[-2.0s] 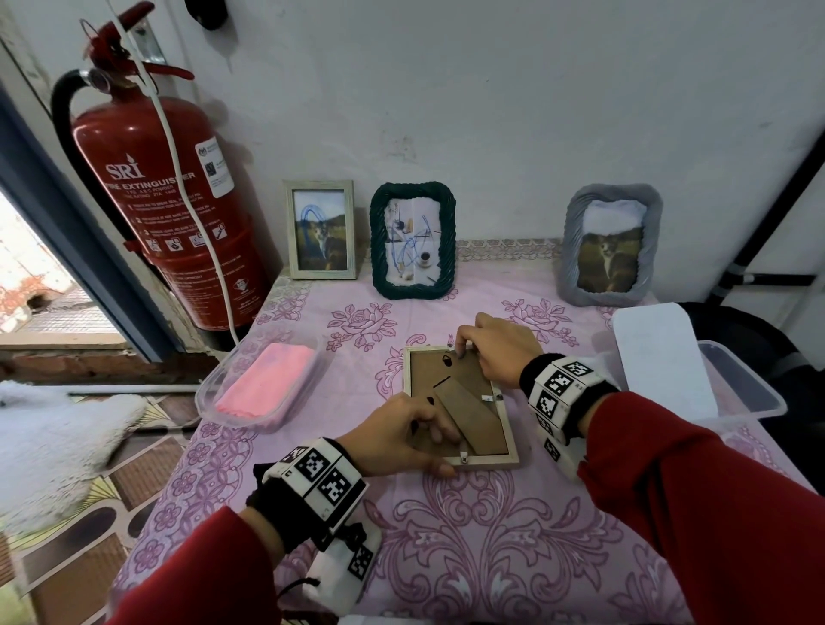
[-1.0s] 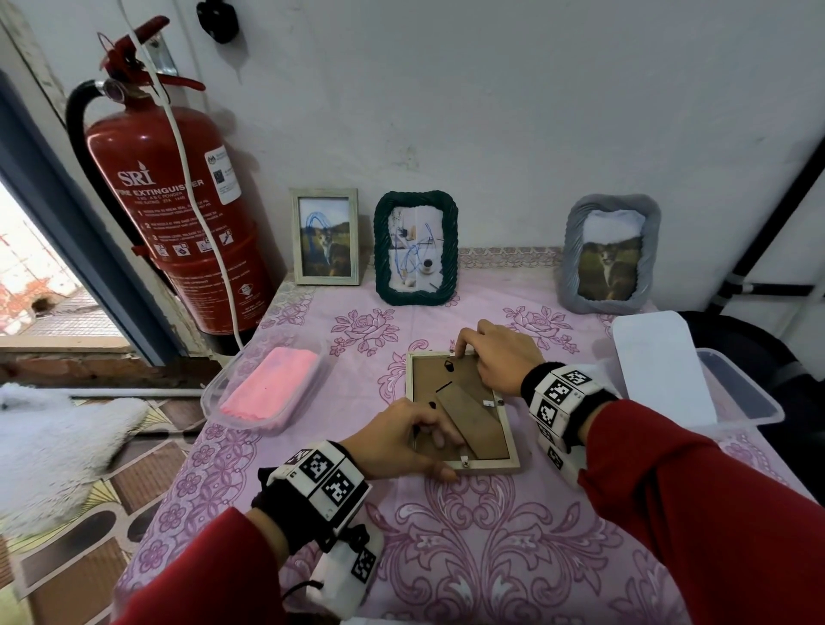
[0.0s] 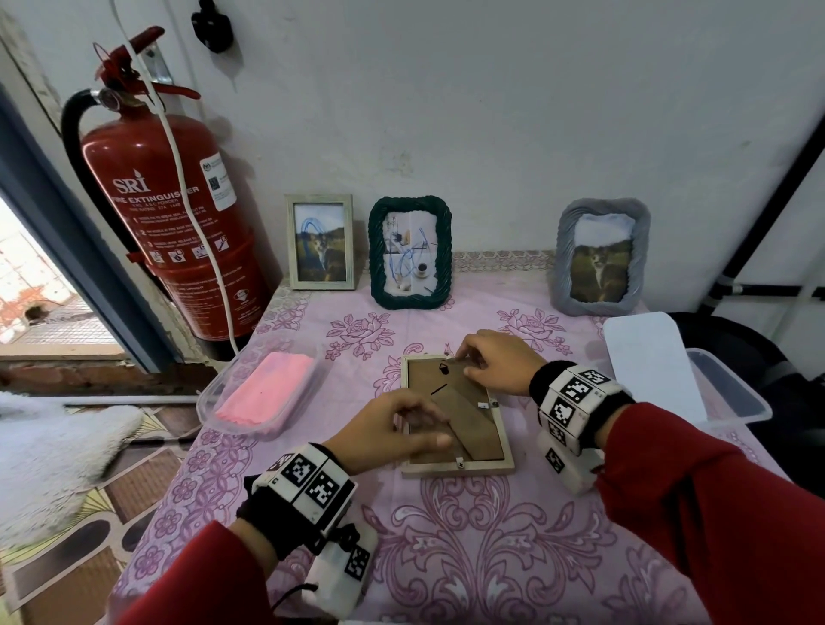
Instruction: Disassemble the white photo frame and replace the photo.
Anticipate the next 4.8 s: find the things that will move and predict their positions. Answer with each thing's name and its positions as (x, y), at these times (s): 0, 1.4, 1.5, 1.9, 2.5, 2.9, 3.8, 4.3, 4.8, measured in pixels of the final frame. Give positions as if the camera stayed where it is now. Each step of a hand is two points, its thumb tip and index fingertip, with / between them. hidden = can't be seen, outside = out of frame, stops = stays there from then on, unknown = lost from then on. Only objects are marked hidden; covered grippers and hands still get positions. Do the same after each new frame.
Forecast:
whitish wooden photo frame: (454, 414) (472, 361) (477, 349) (488, 323) (478, 327) (459, 358) (440, 405) (440, 414) (439, 413)
left hand: (442, 434)/(441, 411) (460, 368)/(456, 333) (465, 366)/(465, 336) (485, 378)/(468, 361) (434, 319)/(402, 272) (426, 337)/(408, 297) (415, 398)/(397, 352) (414, 409)/(401, 366) (294, 348)/(297, 330)
right hand: (469, 371)/(461, 363) (488, 329)/(479, 297) (492, 316)/(490, 282) (494, 281)/(520, 271) (530, 276)/(541, 256) (508, 303)/(503, 288) (468, 399)/(469, 355) (467, 403)/(469, 360) (466, 403)/(470, 362)

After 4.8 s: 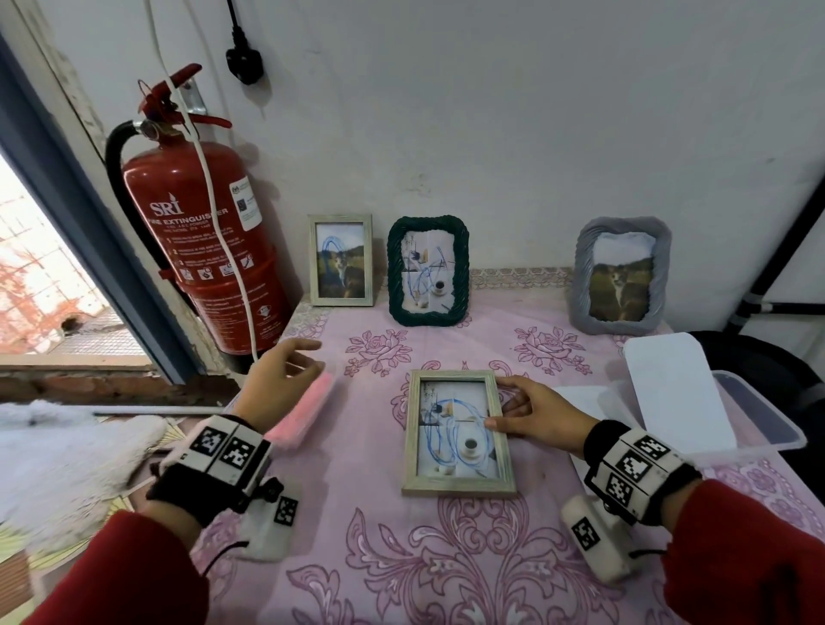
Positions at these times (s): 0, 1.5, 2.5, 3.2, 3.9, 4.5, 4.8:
pink cloth: (299, 410) (447, 386) (448, 422) (462, 427) (452, 436) (444, 421) (449, 442)
left hand: (315, 364)/(318, 347) (443, 385)/(439, 355) (439, 477)/(426, 374) (438, 477)/(428, 377) stops
right hand: (483, 423)/(487, 380) (487, 419)/(490, 380) (440, 432)/(434, 400) (462, 429)/(460, 435) (459, 462)/(443, 465) (442, 420)/(430, 415) (458, 459)/(446, 464)

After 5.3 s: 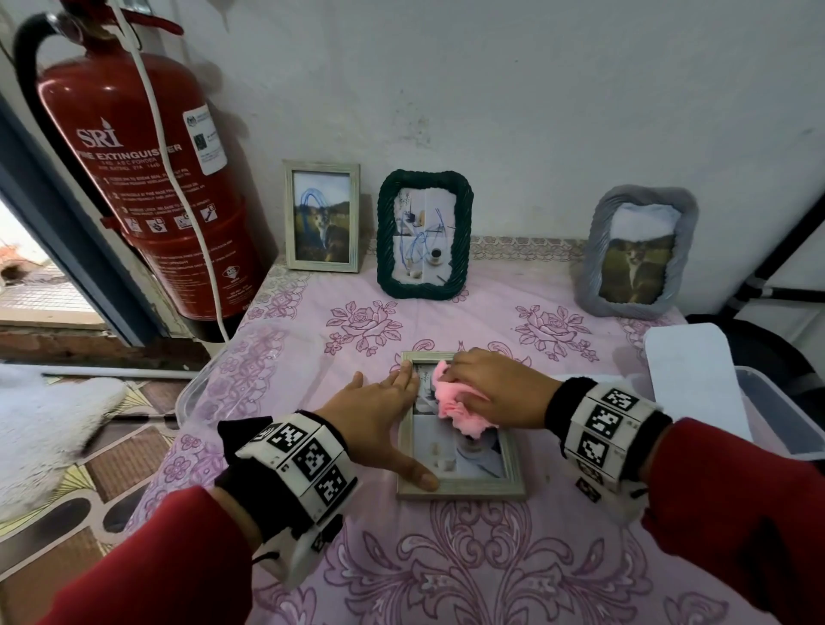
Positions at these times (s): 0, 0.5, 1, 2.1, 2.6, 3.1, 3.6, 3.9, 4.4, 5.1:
pink cloth: (460, 402) (470, 454) (453, 398) (457, 433) (460, 390) (479, 446) (457, 447) (480, 423) (481, 443) (488, 451)
right hand: (457, 392)/(439, 378) (472, 451)/(460, 455) (448, 391)/(438, 385) (440, 450)/(439, 431) (445, 389)/(443, 380) (466, 451)/(463, 441) (440, 469)/(440, 451) (462, 429)/(463, 414) (466, 453)/(463, 438) (475, 462)/(474, 443)

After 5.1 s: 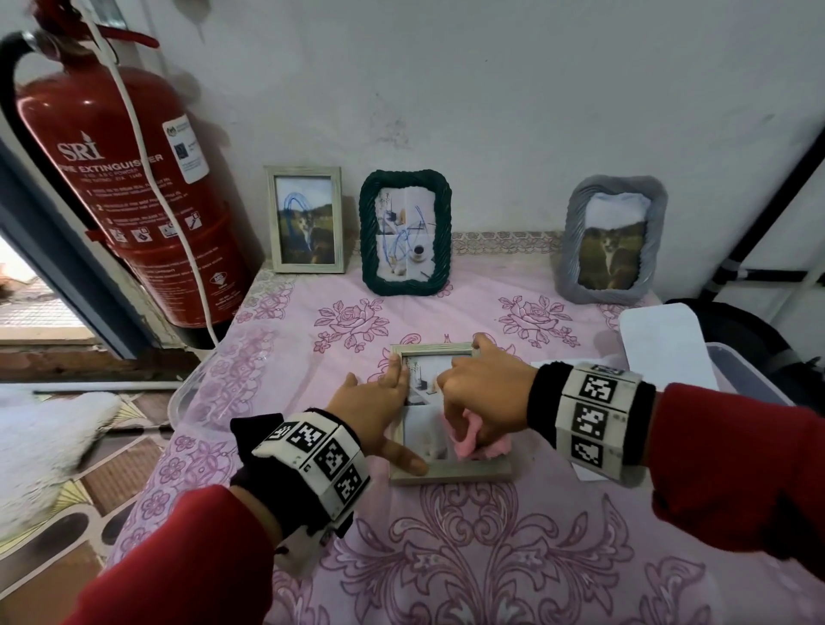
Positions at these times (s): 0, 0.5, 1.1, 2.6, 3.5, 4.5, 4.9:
pink cloth: (474, 436) (462, 377) (471, 426) (465, 376) (469, 429) (459, 414) (449, 396)
right hand: (463, 447)/(461, 429) (466, 381)/(454, 377) (473, 445)/(454, 424) (474, 385)/(457, 379) (465, 427)/(450, 423) (456, 404)/(442, 398) (452, 400)/(429, 373)

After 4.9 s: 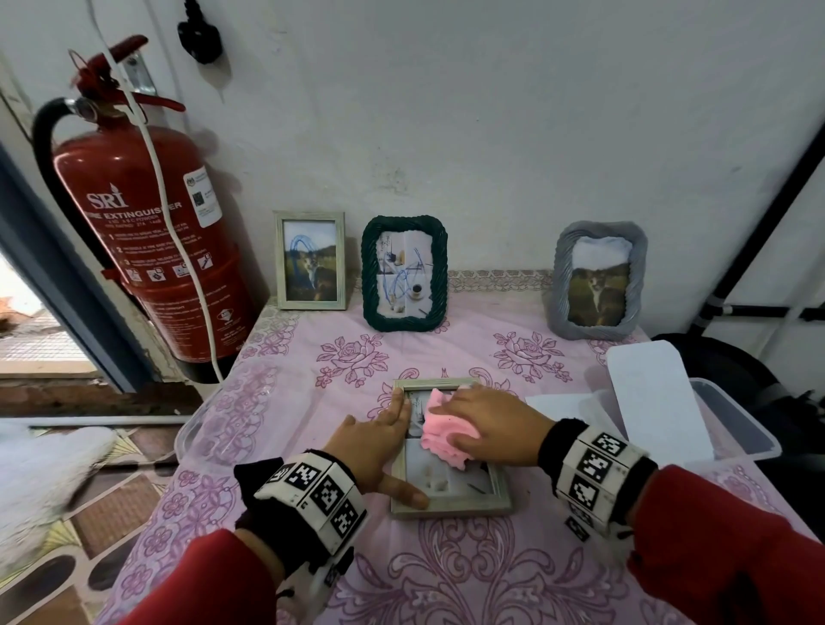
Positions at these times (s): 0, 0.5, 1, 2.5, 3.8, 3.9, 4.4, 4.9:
whitish wooden photo frame: (447, 446) (448, 448) (449, 449) (443, 446) (442, 442) (441, 436) (465, 382) (493, 310)
pink cloth: (446, 430) (459, 433) (465, 427) (257, 398) (259, 432) stops
left hand: (426, 501)/(412, 392) (430, 502)/(413, 394) (456, 409)/(446, 385) (246, 406)/(254, 353) (341, 399)/(336, 364) (367, 402)/(357, 370) (432, 373)/(417, 332) (456, 299)/(453, 262)
right hand: (448, 434)/(427, 408) (466, 428)/(455, 396) (477, 416)/(482, 369) (471, 433)/(476, 430) (472, 427)/(474, 410) (472, 421)/(476, 399) (501, 369)/(508, 334) (525, 295)/(539, 254)

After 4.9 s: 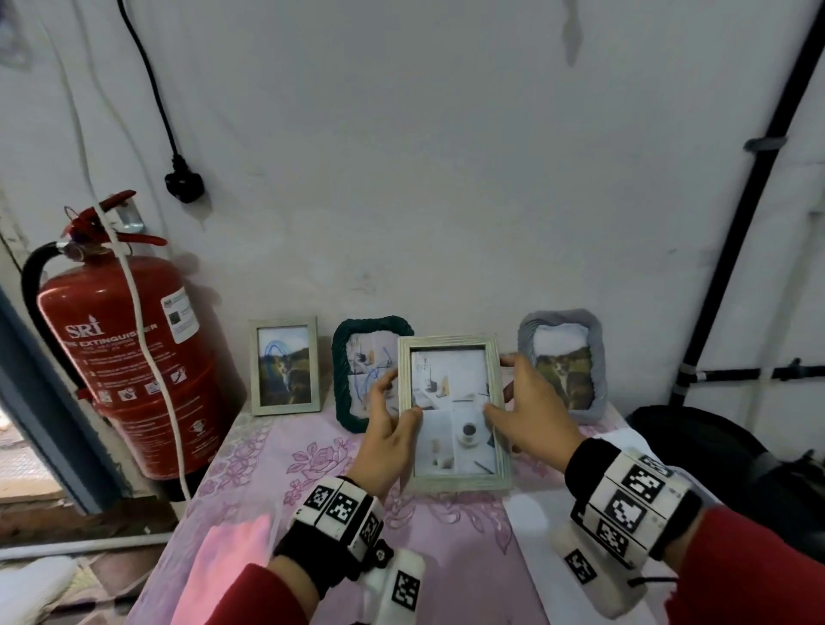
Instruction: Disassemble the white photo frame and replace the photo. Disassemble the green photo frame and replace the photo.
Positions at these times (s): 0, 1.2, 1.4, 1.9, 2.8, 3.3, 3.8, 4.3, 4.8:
whitish wooden photo frame: (452, 414) (467, 342) (469, 345) (465, 348) stops
green photo frame: (374, 374) (374, 374) (374, 374) (374, 374) (374, 374) (376, 378) (409, 418) (434, 471) (434, 482)
left hand: (417, 403)/(410, 368) (443, 341)/(438, 320) (441, 344)/(438, 324) (461, 342)/(430, 313) (347, 359)/(323, 335) (345, 381)/(332, 354) (362, 417)/(348, 377) (382, 463)/(360, 416) (469, 487)/(440, 420)
right hand: (483, 396)/(493, 353) (488, 308)/(479, 298) (493, 311)/(483, 302) (492, 302)/(476, 301) (417, 339)/(419, 324) (411, 367)/(417, 345) (452, 376)/(458, 357) (481, 424)/(491, 405) (493, 424)/(466, 413)

